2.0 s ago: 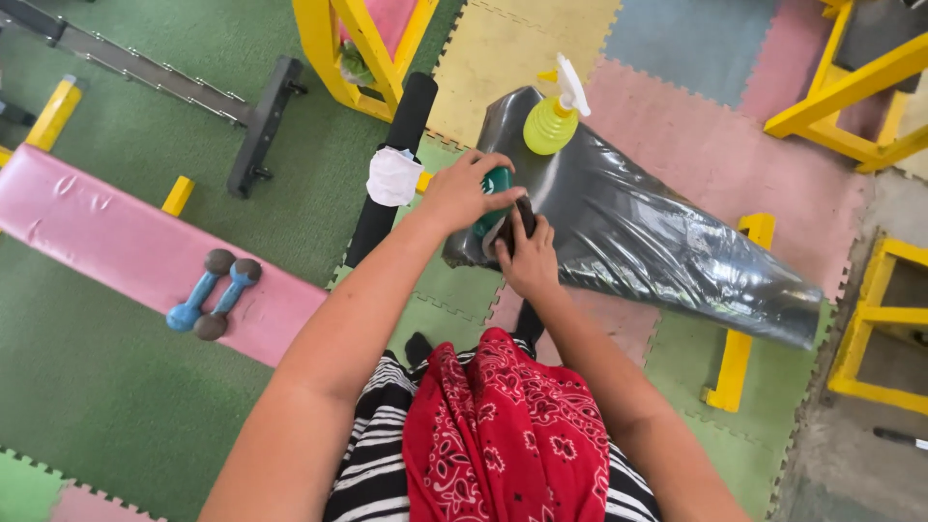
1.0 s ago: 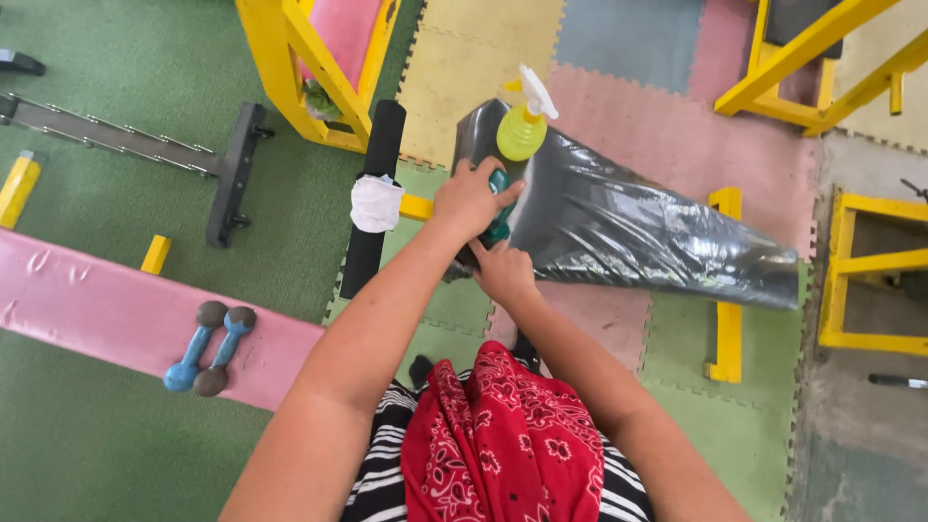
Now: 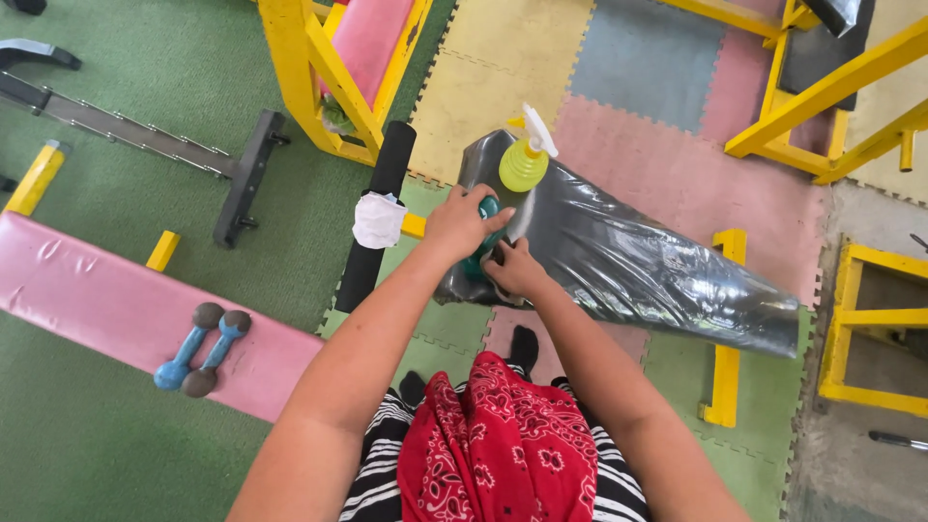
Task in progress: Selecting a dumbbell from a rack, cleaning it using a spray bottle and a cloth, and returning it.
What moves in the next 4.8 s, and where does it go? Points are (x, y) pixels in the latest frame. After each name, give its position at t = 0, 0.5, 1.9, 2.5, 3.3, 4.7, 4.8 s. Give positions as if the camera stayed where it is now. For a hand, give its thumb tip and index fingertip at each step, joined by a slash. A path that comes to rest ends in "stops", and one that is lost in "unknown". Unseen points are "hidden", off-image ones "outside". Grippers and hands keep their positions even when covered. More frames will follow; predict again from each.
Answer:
green hex dumbbell: (481, 239) (480, 237) (480, 242) (484, 250) (480, 251) (495, 253) (500, 257)
brown and beige cleaning cloth: (503, 273) (498, 261) (493, 293) (508, 286) (507, 215) (519, 217) (519, 217)
left hand: (512, 214)/(491, 198) (510, 216)/(489, 199) (511, 221)/(490, 203) (511, 224)/(490, 208) (487, 233)/(475, 219) (497, 261)/(505, 228) (502, 260)/(513, 227)
right hand: (486, 264)/(494, 243) (495, 287)/(501, 252) (489, 303)/(493, 268) (513, 275)/(506, 254) (519, 245)/(502, 193) (479, 257)/(484, 235) (484, 260)/(492, 236)

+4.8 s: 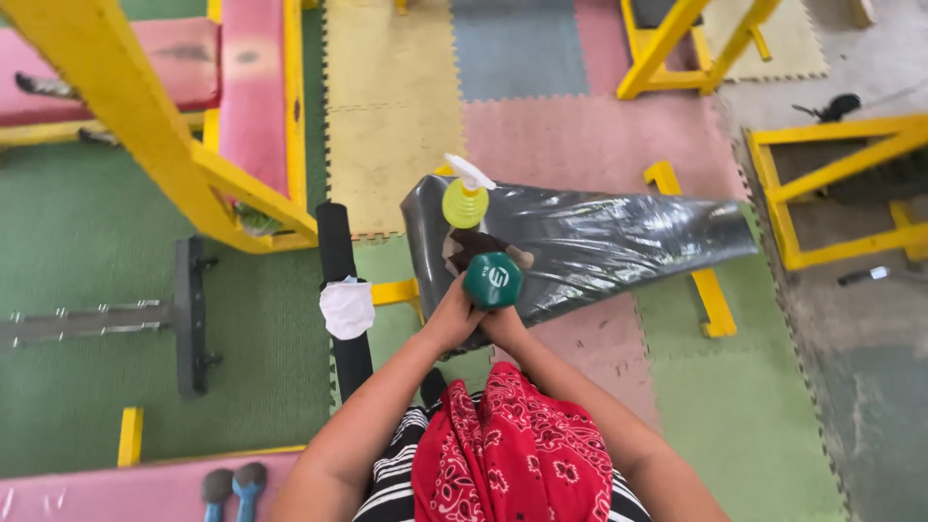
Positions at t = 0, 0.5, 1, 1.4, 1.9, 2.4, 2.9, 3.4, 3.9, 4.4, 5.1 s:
green hex dumbbell: (484, 300) (490, 305) (538, 355) (611, 439) outside outside outside outside outside outside outside
left hand: (489, 305)/(485, 270) (496, 307)/(500, 277) (554, 361)/(552, 346) (633, 454)/(624, 432) outside outside outside outside outside outside outside
right hand: (469, 307)/(467, 282) (478, 307)/(480, 284) (527, 351)/(523, 342) (606, 422)/(599, 413) outside outside outside outside outside outside outside

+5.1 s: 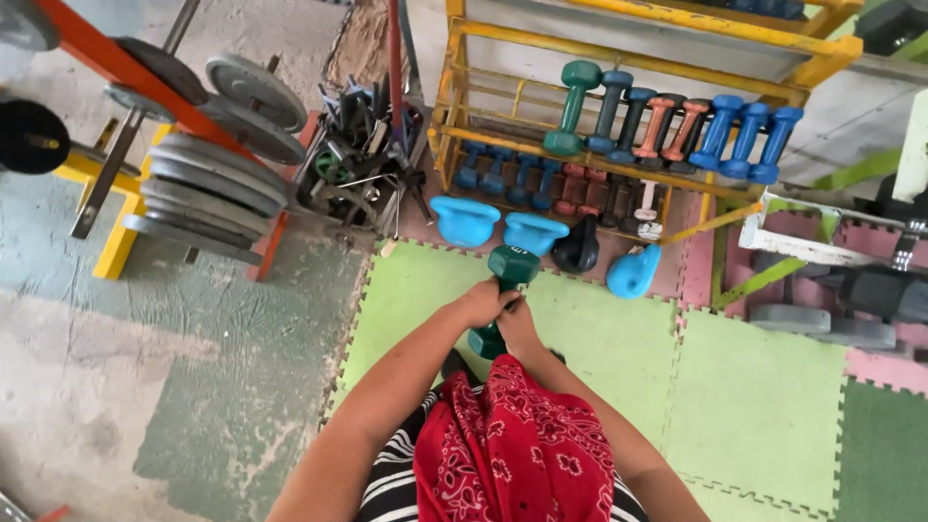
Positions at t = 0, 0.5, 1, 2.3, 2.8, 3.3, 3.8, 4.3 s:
green hex dumbbell: (502, 300) (493, 273) (502, 223) (529, 122) (526, 121) (527, 114) (530, 103) (530, 103)
left hand: (519, 292)/(502, 287) (506, 260)/(495, 255) (514, 206)/(500, 208) (542, 100)/(528, 106) (538, 102)/(523, 112) (536, 112)/(514, 99) (528, 147)/(539, 127) (535, 227)/(575, 221)
right hand: (492, 298)/(492, 292) (483, 266)/(485, 256) (493, 220)/(497, 211) (524, 119)/(532, 114) (526, 112)/(530, 112) (533, 121)/(549, 106) (541, 143)/(561, 127) (535, 232)/(585, 227)

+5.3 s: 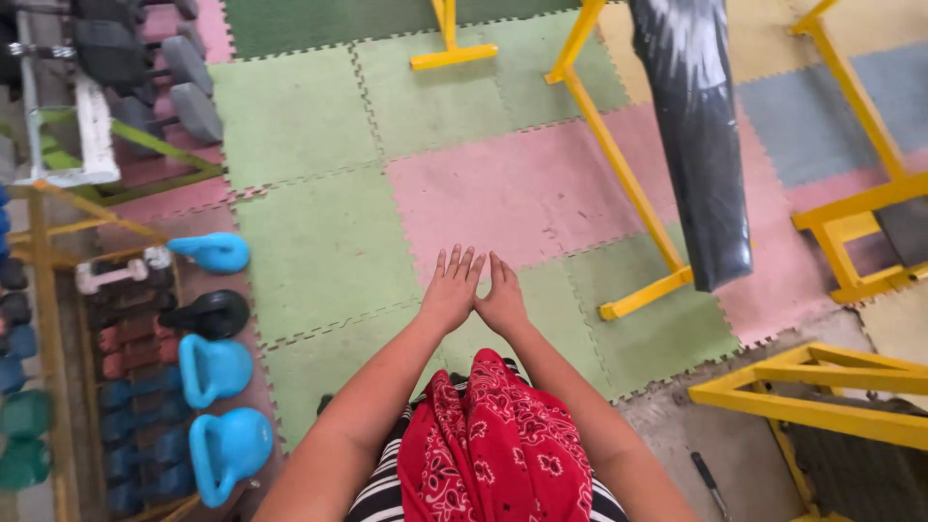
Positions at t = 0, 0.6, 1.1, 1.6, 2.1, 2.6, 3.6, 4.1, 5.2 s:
left hand: (471, 294)/(479, 254) (541, 259)/(562, 222) (515, 149)/(541, 113) (526, 99)/(543, 60) (542, 35)/outside (504, 1)/outside outside outside outside
right hand: (470, 294)/(495, 252) (537, 264)/(572, 238) (515, 157)/(552, 137) (523, 106)/(556, 85) (540, 36)/outside (504, 1)/outside outside outside outside

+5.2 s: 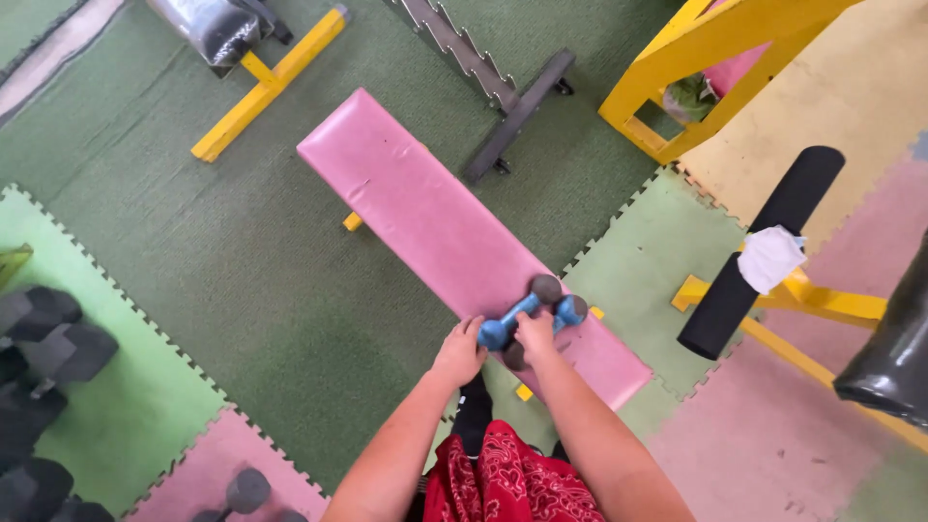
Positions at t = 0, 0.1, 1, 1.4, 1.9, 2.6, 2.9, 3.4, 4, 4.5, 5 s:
small blue dumbbell with worn gray end: (519, 312) (520, 311) (513, 321) (592, 372) outside outside outside outside outside outside outside
left hand: (482, 350)/(479, 315) (480, 346)/(481, 313) (492, 350)/(481, 311) (558, 389)/(561, 362) (693, 519)/(700, 491) outside outside outside outside outside outside
right hand: (518, 312)/(532, 306) (519, 308)/(541, 305) (511, 309)/(516, 316) (582, 361)/(581, 368) (728, 501)/(720, 506) outside outside outside outside outside outside

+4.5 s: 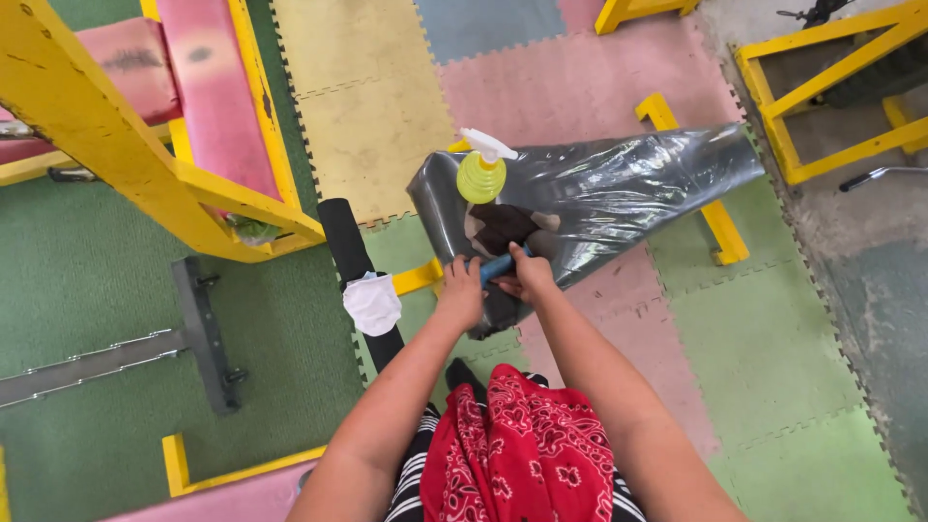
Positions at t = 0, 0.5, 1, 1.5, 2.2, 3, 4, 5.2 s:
brown and beige cleaning cloth: (508, 228) (508, 228) (494, 227) (497, 227) (489, 264) (523, 254) (527, 259) (547, 255)
small blue dumbbell with worn gray end: (502, 264) (511, 273) (518, 270) (529, 271) (521, 268) (525, 283) (524, 274) (520, 275)
left hand: (484, 297)/(476, 258) (494, 299)/(490, 262) (496, 299)/(493, 265) (509, 305)/(487, 259) (493, 298)/(475, 252) (506, 310)/(466, 245) (506, 309)/(485, 267) (504, 308)/(488, 270)
right hand: (513, 243)/(509, 261) (526, 252)/(518, 272) (520, 250)/(509, 231) (532, 236)/(518, 223) (497, 295)/(488, 252) (534, 284)/(524, 236) (560, 275)/(527, 250) (584, 262)/(552, 248)

